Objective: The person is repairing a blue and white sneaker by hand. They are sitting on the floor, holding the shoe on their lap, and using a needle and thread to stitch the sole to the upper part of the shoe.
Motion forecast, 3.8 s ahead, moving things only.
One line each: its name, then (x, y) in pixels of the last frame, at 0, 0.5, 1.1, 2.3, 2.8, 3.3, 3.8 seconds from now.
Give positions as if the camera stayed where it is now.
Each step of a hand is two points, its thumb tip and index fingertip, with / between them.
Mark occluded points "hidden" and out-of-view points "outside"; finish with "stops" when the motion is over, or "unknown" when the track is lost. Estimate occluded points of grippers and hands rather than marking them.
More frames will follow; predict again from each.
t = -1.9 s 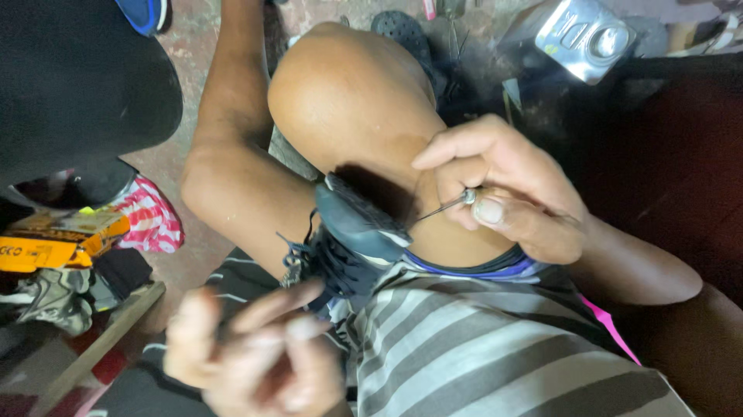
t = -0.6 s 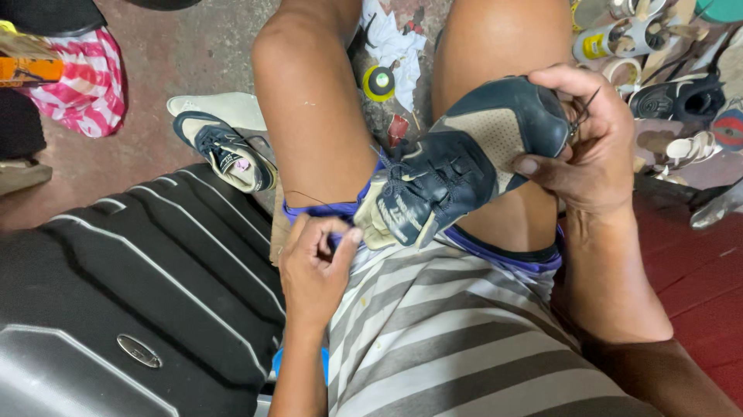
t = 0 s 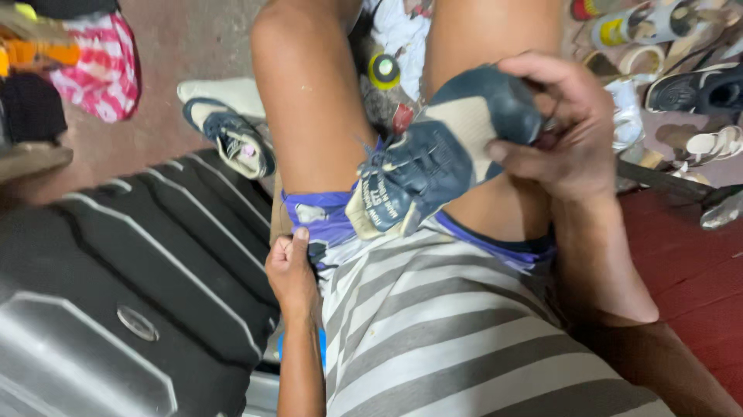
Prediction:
navy and white sneaker: (443, 153) (461, 156) (450, 150) (384, 153) (452, 124) (421, 129) (422, 133)
wooden-handled stitching awl: (546, 122) (559, 131) (548, 123) (560, 128) (522, 99) (522, 89) (537, 95)
thin black thread: hidden hidden (552, 100) (460, 115) (481, 93) (508, 67) hidden
left hand: (300, 233)/(293, 264) (291, 236)/(289, 238) (383, 227)/(385, 212) (385, 184)/(377, 166) (310, 234)/(308, 261) (373, 221)/(373, 213) (361, 202)/(364, 203)
right hand: (491, 153)/(513, 75) (499, 166)/(517, 71) (494, 163)/(512, 71) (494, 182)/(527, 73) (459, 139)/(468, 42) (456, 126)/(476, 32) (472, 131)/(497, 43)

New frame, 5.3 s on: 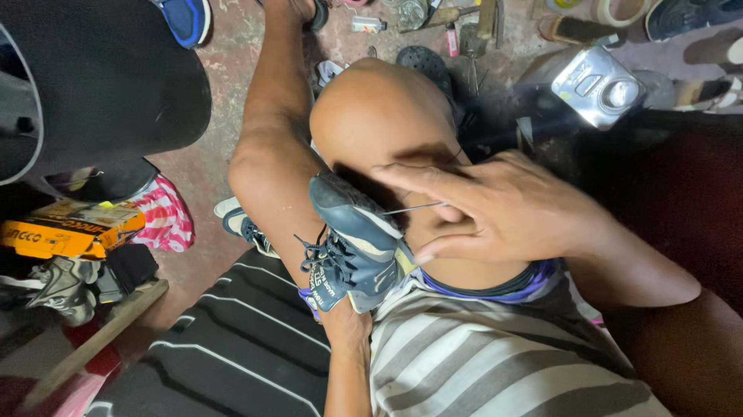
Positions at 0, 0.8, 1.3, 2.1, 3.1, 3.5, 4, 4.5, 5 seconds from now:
navy and white sneaker: (354, 243) (355, 245) (340, 245) (353, 257) (350, 224) (350, 221) (362, 243) (372, 363) (353, 315)
wooden-handled stitching awl: (441, 204) (439, 168) hidden hidden (324, 182) (325, 168) (425, 294) (678, 186) (419, 399)
thin black thread: (455, 156) (395, 199) (410, 134) (333, 117) (309, 132) (317, 120) (385, 159) (478, 185) (463, 223)
left hand: (343, 269)/(339, 252) (355, 277)/(349, 252) (378, 272)/(371, 251) (328, 263)/(339, 223) (350, 265)/(357, 270) (296, 275)/(306, 270) (406, 257)/(285, 192) outside/(279, 287) (357, 387)/(289, 250)
right hand: (412, 258)/(374, 149) (407, 195)/(414, 186) (349, 265)/(369, 247) (309, 200)/(327, 205) (355, 156)/(368, 173) (343, 136)/(367, 157) (421, 219)/(429, 229) (683, 118)/(650, 130) (397, 331)/(367, 330)

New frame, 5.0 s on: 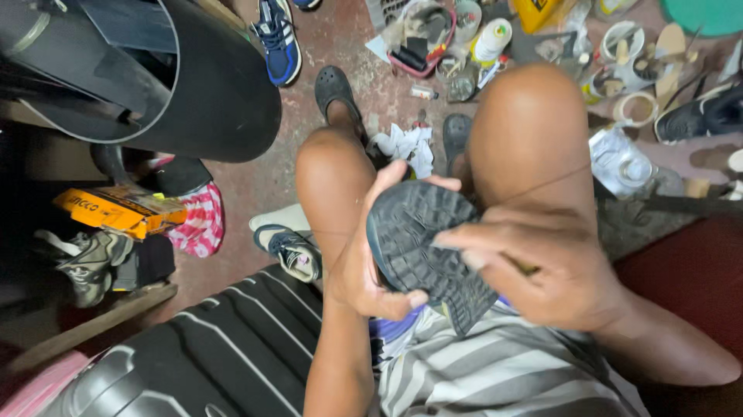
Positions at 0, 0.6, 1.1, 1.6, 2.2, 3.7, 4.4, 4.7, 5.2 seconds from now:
navy and white sneaker: (427, 246) (431, 232) (442, 232) (451, 235) (485, 216) (462, 213) (457, 218) (446, 219) (466, 231)
wooden-handled stitching awl: (511, 261) (464, 255) (467, 244) (480, 246) (532, 218) (598, 182) stops
thin black thread: (546, 185) (546, 185) (546, 185) (546, 185) (546, 185) (546, 185) (328, 269) (320, 273) (320, 273)
left hand: (425, 304)/(397, 166) (443, 292)/(410, 170) (417, 243)/(444, 167) (458, 255)/(453, 174) (506, 228)/(496, 151) (417, 255)/(419, 244) (297, 260)/(289, 258) (366, 219)/(362, 201) (388, 210)/(391, 201)
right hand: (473, 251)/(453, 234) (463, 258)/(433, 233) (488, 269)/(457, 232) (525, 261)/(494, 235) (563, 231)/(534, 207) (433, 277)/(444, 229) (449, 196)/(470, 192) (439, 202)/(463, 204) (467, 213)/(500, 227)

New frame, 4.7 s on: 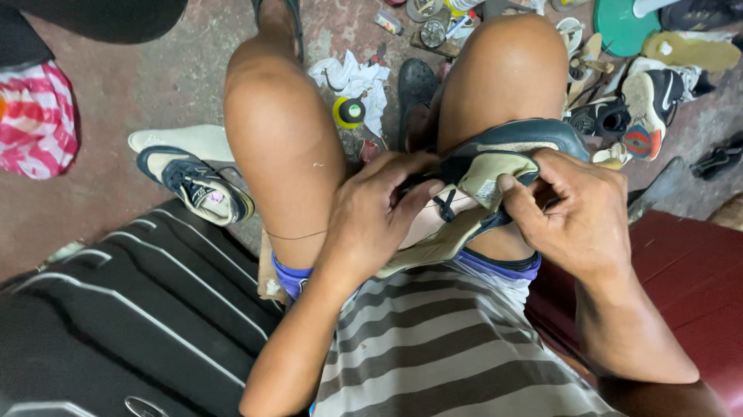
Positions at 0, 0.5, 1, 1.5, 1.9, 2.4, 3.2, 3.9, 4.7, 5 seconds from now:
navy and white sneaker: (476, 191) (500, 207) (493, 215) (492, 202) (494, 191) (509, 183) (439, 235) (431, 258) (433, 237) (433, 235)
wooden-handled stitching awl: (634, 183) (634, 183) (634, 183) (634, 183) (634, 183) (634, 183) (634, 183) (558, 273) (553, 231) (550, 221)
thin black thread: (296, 235) (296, 235) (296, 235) (296, 235) (296, 235) (335, 223) (281, 226) (280, 250) (285, 260) (284, 261)
left hand: (418, 184)/(415, 161) (453, 180)/(454, 169) (445, 167)/(447, 165) (431, 234)/(436, 234) (465, 224)/(459, 210) (474, 235)/(477, 234) (434, 255)/(437, 244) (438, 264)/(446, 248) (457, 235)/(469, 213) (461, 217)/(474, 193)
right hand: (506, 179)/(529, 185) (530, 196)/(563, 216) (538, 204)/(561, 211) (527, 183)/(552, 193) (525, 178)/(545, 179) (531, 187)/(546, 180) (560, 368)/(570, 318) (575, 302)/(566, 290) (574, 270)/(558, 258) (575, 256)/(556, 243)

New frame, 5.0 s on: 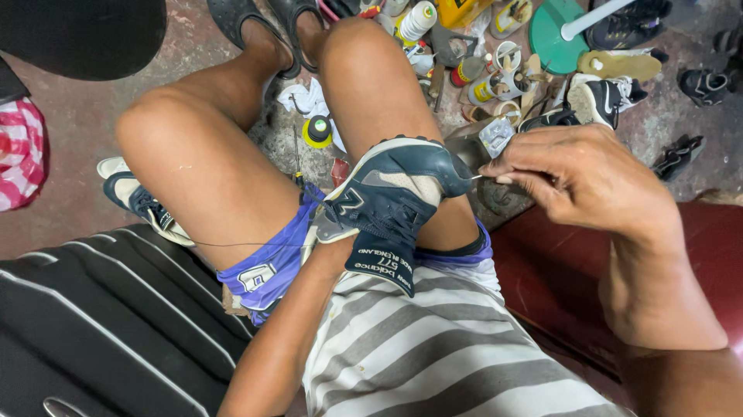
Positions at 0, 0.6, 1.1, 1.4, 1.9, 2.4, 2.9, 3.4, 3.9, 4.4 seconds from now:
navy and white sneaker: (392, 208) (384, 198) (381, 196) (379, 194) (356, 185) (358, 165) (361, 166) (448, 75) stops
wooden-handled stitching awl: (499, 175) (469, 146) (461, 153) (456, 148) (446, 138) (435, 128) (451, 121) (458, 127) (464, 132) (479, 121)
thin black thread: (238, 243) (225, 240) (241, 236) (242, 235) (219, 246) (217, 243) (434, 116) (438, 117) (442, 124) (430, 132)
left hand: (411, 175)/(422, 155) (386, 195)/(395, 176) (367, 182)/(376, 166) (373, 187)/(379, 170) (332, 193)/(338, 183) (329, 198)/(334, 193) (330, 205)/(335, 201) (273, 180)/(273, 170) (474, 114)/(474, 97) (463, 107)/(467, 92)
right hand: (516, 181)/(495, 169) (509, 160)/(476, 139) (494, 146)/(471, 136) (476, 147)/(462, 138) (472, 137)/(451, 121) (453, 126)/(461, 106) (446, 129)/(483, 107) (472, 118)/(501, 114) (469, 127)/(497, 120) (479, 138)/(461, 106)

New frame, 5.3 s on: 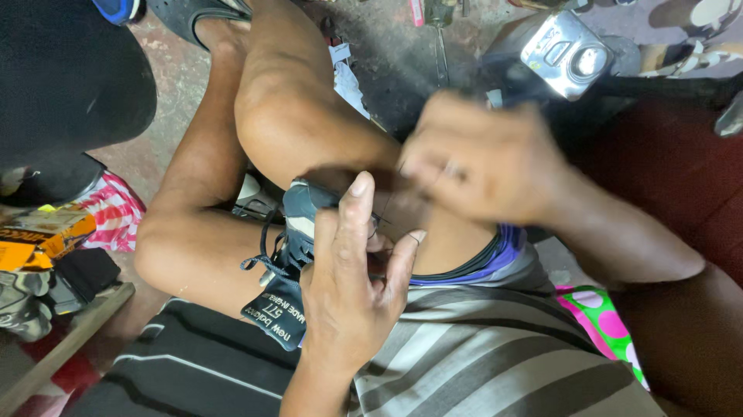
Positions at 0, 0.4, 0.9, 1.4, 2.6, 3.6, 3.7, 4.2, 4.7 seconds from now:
navy and white sneaker: (296, 257) (296, 257) (296, 257) (313, 250) (309, 250) (319, 249) (317, 255) stops
wooden-handled stitching awl: (450, 171) (433, 175) (412, 178) (393, 182) (389, 168) (387, 190) (407, 188) (403, 182) (341, 236)
thin black thread: (401, 226) (389, 224) (391, 220) (234, 319) (401, 137) (235, 308) (236, 309) (241, 302) (343, 144)
left hand: (416, 237)/(356, 176) (412, 236)/(343, 176) (404, 227)/(337, 161) (311, 315)/(269, 286) (291, 337)/(301, 340) (318, 282)/(321, 271) (321, 280)/(324, 269) (321, 275)/(324, 264) (346, 269)/(350, 259)

